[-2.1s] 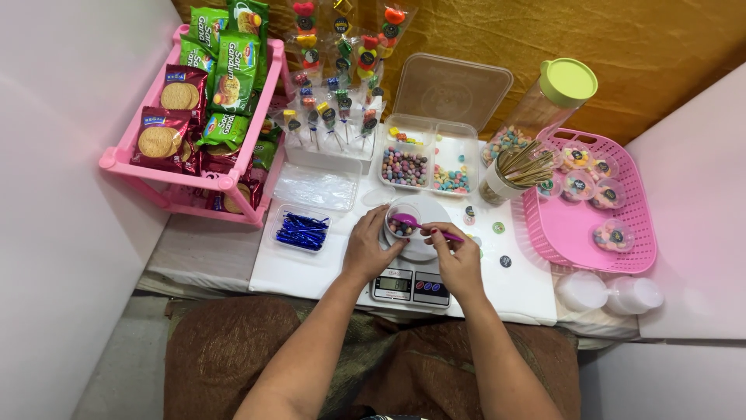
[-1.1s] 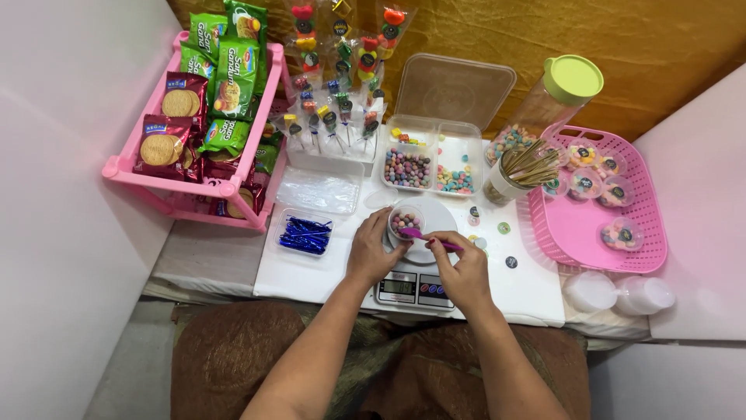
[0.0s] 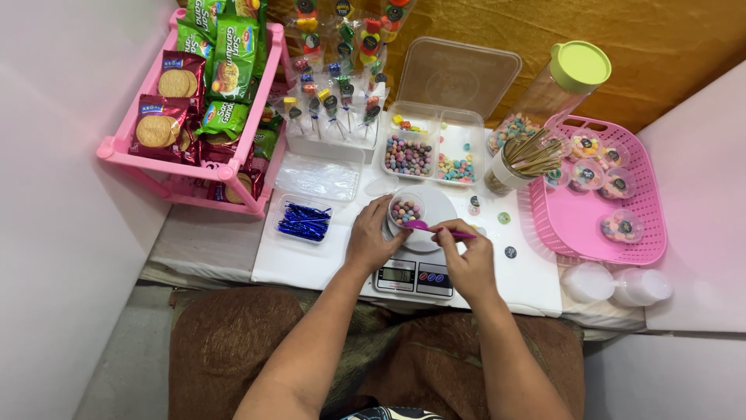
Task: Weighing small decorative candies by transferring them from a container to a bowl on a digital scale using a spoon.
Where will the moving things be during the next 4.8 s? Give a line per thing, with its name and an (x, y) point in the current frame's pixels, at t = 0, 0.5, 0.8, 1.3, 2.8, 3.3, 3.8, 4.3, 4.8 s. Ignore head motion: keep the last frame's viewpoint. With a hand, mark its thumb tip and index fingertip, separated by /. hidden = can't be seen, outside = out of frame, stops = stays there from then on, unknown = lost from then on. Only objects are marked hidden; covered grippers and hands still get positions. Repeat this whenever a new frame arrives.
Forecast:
right hand: (440, 228)/(429, 231) (439, 228)/(430, 232) (448, 223)/(436, 228) (449, 227)/(438, 231) (426, 227)/(417, 222) (427, 227)/(417, 221) (428, 232)/(416, 230) (435, 231)/(426, 229) (439, 226)/(430, 223)

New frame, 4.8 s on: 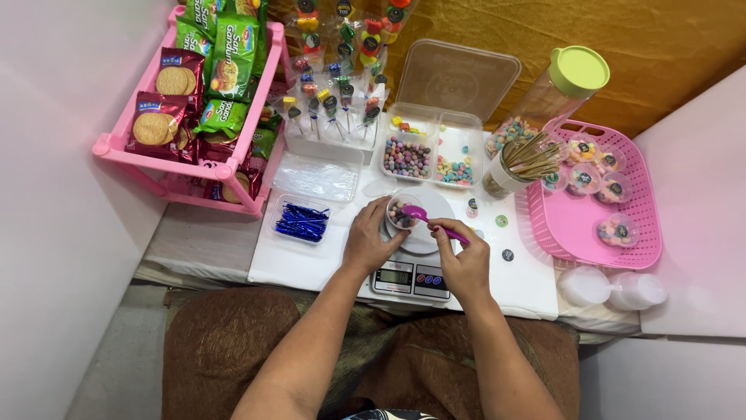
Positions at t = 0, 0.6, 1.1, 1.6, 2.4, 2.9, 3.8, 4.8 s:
right hand: (438, 227)/(429, 224) (434, 230)/(425, 231) (439, 225)/(430, 223) (428, 226)/(420, 221) (430, 232)/(420, 231) (427, 235)/(418, 234) (425, 228)/(416, 227) (425, 232)/(417, 235)

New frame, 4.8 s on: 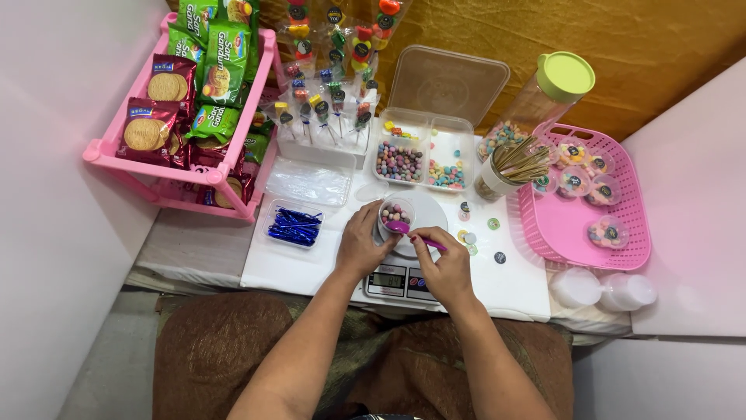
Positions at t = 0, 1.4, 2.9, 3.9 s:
right hand: (416, 235)/(409, 237) (412, 237)/(405, 236) (416, 232)/(409, 232) (426, 225)/(417, 222)

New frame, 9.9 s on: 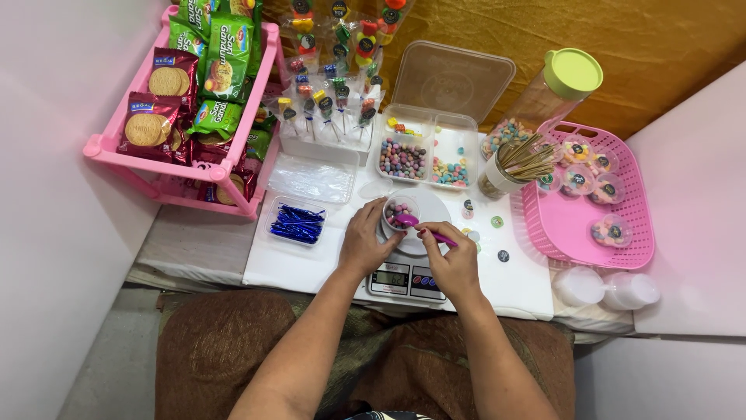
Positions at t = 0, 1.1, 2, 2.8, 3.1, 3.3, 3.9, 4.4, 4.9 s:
purple plastic spoon: (425, 230) (425, 231) (431, 218) (425, 223) (442, 228) (431, 232) (433, 223) (440, 222) (438, 229)
right hand: (425, 228)/(415, 228) (424, 230)/(413, 229) (443, 215)/(429, 212) (426, 221)/(419, 225) (441, 224)/(434, 232) (429, 227)/(425, 235) (434, 219)/(424, 223) (444, 219)/(432, 221) (436, 225)/(426, 228)

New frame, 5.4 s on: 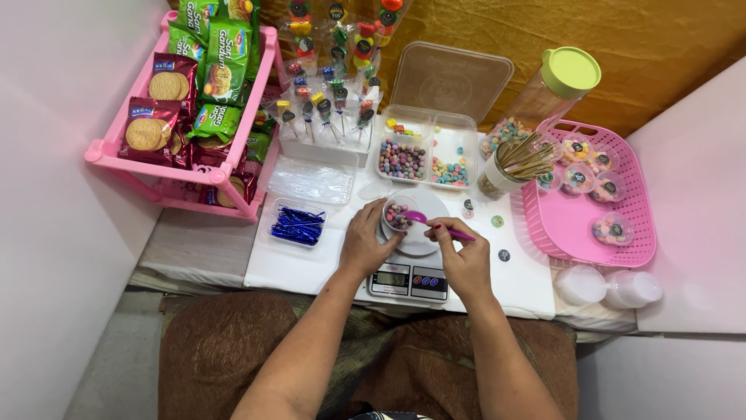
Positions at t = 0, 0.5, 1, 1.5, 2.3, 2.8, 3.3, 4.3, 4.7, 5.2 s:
purple plastic spoon: (437, 226) (455, 219) (409, 167) (430, 158) (420, 157) (425, 159) (428, 161) (443, 204) (435, 221) (423, 230)
right hand: (437, 223)/(425, 226) (471, 210)/(452, 208) (415, 163)/(405, 161) (441, 158)/(431, 154) (425, 161)/(416, 154) (437, 158)/(425, 155) (437, 162)/(428, 157) (465, 204)/(454, 200) (443, 222)/(438, 219) (431, 234)/(423, 232)

